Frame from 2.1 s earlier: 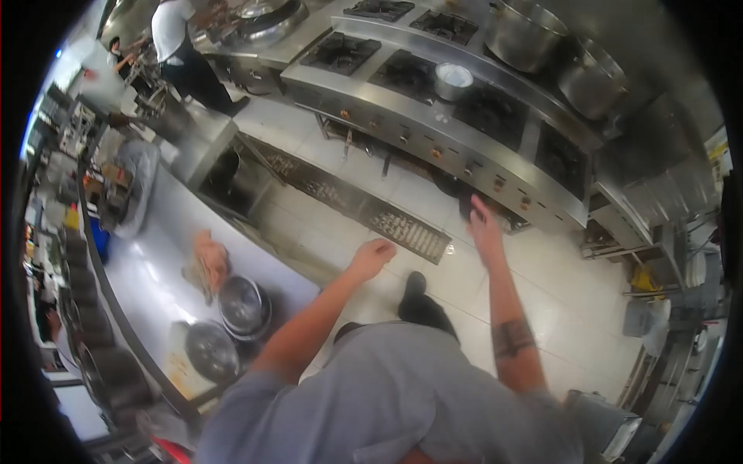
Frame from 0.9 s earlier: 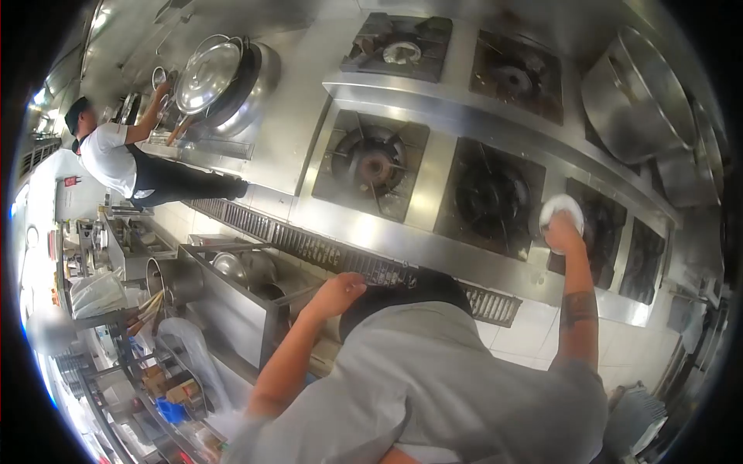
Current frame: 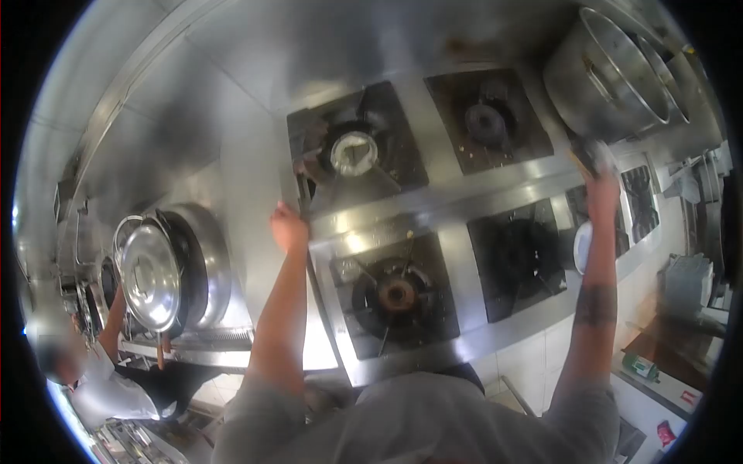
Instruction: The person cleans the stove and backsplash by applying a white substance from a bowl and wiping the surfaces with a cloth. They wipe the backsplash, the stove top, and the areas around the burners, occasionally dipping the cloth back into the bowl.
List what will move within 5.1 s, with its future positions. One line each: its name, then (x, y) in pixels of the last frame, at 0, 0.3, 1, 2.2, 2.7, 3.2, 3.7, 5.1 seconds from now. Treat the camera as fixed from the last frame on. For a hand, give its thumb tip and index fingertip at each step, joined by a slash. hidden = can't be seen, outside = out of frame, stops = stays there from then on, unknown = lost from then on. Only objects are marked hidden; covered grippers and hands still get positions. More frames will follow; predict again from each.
soapy grey and yellow scouring cloth: (593, 157) (489, 43) (433, 52) (476, 121) (501, 241) (507, 291) (488, 268) (447, 52)
left hand: (282, 197)/(288, 208) (286, 197)/(292, 213) (287, 198)/(291, 212) (287, 203)/(288, 208) (434, 212)/(448, 209) (490, 286)/(483, 272) (478, 253)/(477, 252) (291, 203)/(298, 216)
right hand: (589, 168)/(599, 152) (468, 51)/(465, 50) (421, 50)/(429, 45) (490, 123)/(484, 113) (519, 228)/(512, 215) (512, 287)/(515, 280) (489, 278)/(489, 261) (439, 49)/(442, 49)

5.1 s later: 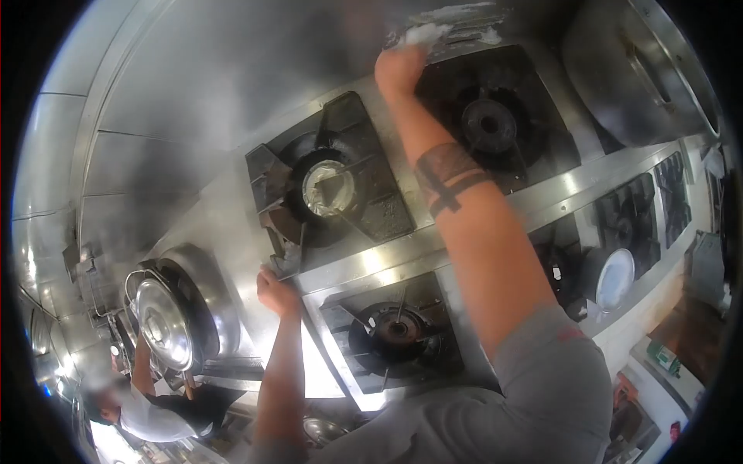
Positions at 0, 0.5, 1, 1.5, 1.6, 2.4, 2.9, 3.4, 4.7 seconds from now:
soapy grey and yellow scouring cloth: (423, 37) (399, 36) (403, 37) (409, 39) (405, 41) (457, 15) (502, 27) (462, 98) (480, 22)
right hand: (410, 35)/(415, 34) (388, 39)/(399, 33) (403, 37)/(408, 31) (405, 41)/(419, 35) (398, 44)/(410, 38) (441, 12)/(460, 9) (483, 20)/(486, 11) (475, 72)/(476, 70) (463, 7)/(478, 11)

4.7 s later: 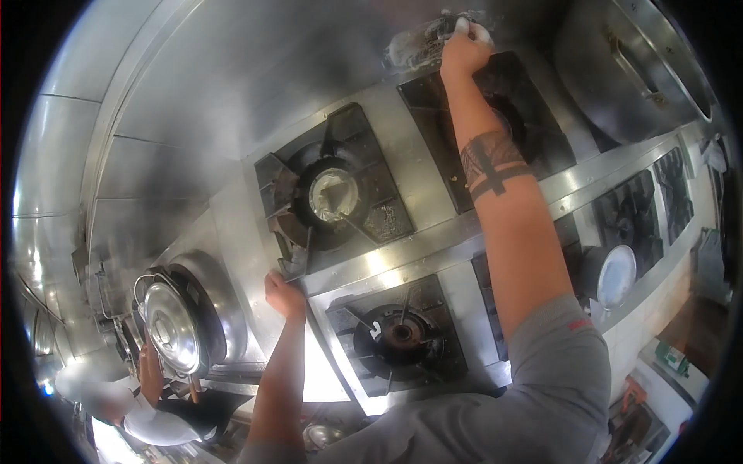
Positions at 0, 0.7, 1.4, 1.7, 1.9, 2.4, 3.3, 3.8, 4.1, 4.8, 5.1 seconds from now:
soapy grey and yellow scouring cloth: (471, 31) (469, 25) (477, 26) (497, 25) (468, 27) (455, 40) (467, 17) (465, 22) (477, 17) (473, 11) (416, 15)
left hand: (272, 267)/(280, 271) (272, 268)/(281, 272) (272, 267)/(281, 272) (272, 268)/(280, 270) (272, 268)/(280, 271) (272, 268)/(279, 270) (269, 269)/(270, 269) stops
right hand: (454, 18)/(469, 21) (453, 17)/(465, 19) (467, 19)/(481, 16) (477, 11)/(489, 9) (456, 20)/(458, 21) (443, 25)/(447, 20) (457, 26)/(456, 15) (448, 30)/(454, 17) (460, 27)/(465, 11) (449, 18)/(450, 7) (436, 19)/(440, 4)

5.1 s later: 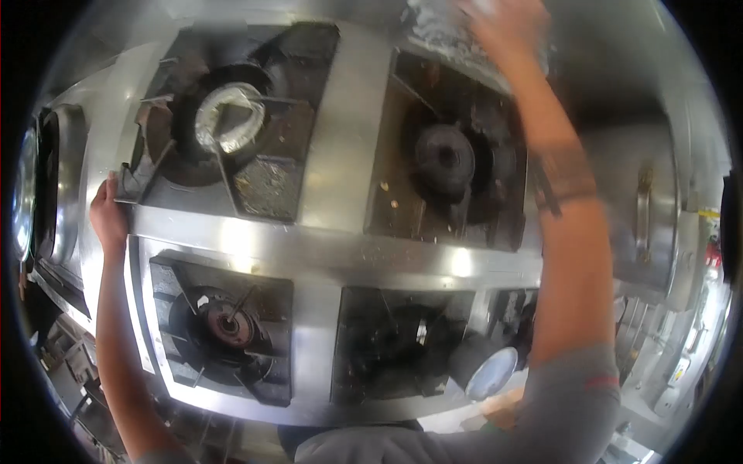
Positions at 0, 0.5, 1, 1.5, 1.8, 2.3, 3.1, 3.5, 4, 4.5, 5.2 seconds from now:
soapy grey and yellow scouring cloth: (488, 7) (578, 65) (516, 59) hidden hidden hidden (475, 42) (504, 44) (543, 71) (496, 26) (571, 61)
right hand: (504, 26)/(520, 20) (540, 34)/(552, 34) (515, 71)/(511, 55) (466, 40)/(464, 31) (465, 37)/(463, 31) (474, 30)/(477, 14) (474, 50)/(474, 43) (497, 50)/(492, 39) (518, 60)/(518, 52) (492, 34)/(490, 26) (546, 42)/(548, 35)

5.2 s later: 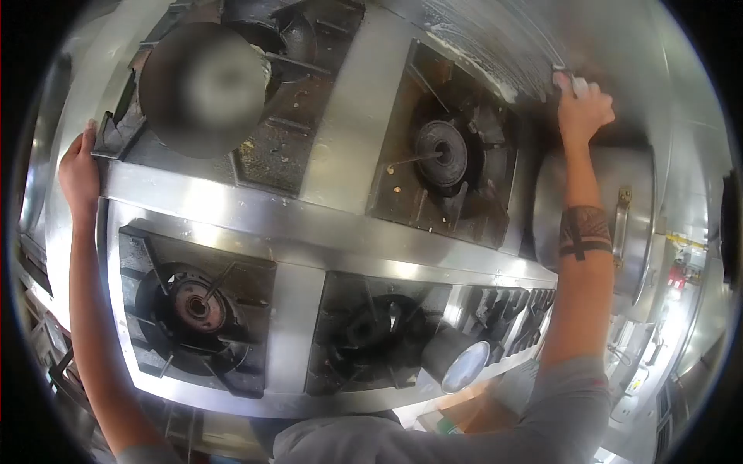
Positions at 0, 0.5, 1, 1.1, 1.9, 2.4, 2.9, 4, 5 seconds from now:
soapy grey and yellow scouring cloth: (576, 85) (525, 17) (552, 44) (557, 50) (524, 52) (554, 103) (540, 84) (501, 31) hidden
right hand: (557, 63)/(560, 58) (516, 28)/(515, 21) outside (545, 38)/(551, 37) (518, 55)/(516, 48) (537, 89)/(530, 75) (529, 80)/(534, 78) (506, 52)/(499, 43) (506, 30)/(509, 26)

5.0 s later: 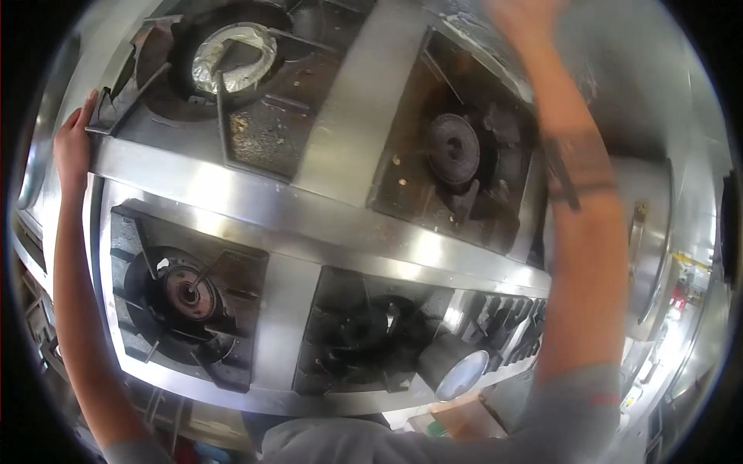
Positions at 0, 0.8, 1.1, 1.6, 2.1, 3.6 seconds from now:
soapy grey and yellow scouring cloth: hidden (509, 37) (545, 84) (508, 19) (513, 32) (490, 5)
left hand: (89, 97)/(86, 102) (84, 110)/(93, 86) (86, 114)/(92, 88) (87, 110)/(91, 84) (91, 105)/(89, 93) (86, 112)/(93, 86)
right hand: (527, 23)/(530, 19) (513, 47)/(504, 38) (533, 74)/(524, 63) (523, 38)/(516, 27) (538, 48)/(529, 37) (518, 40)/(503, 25)

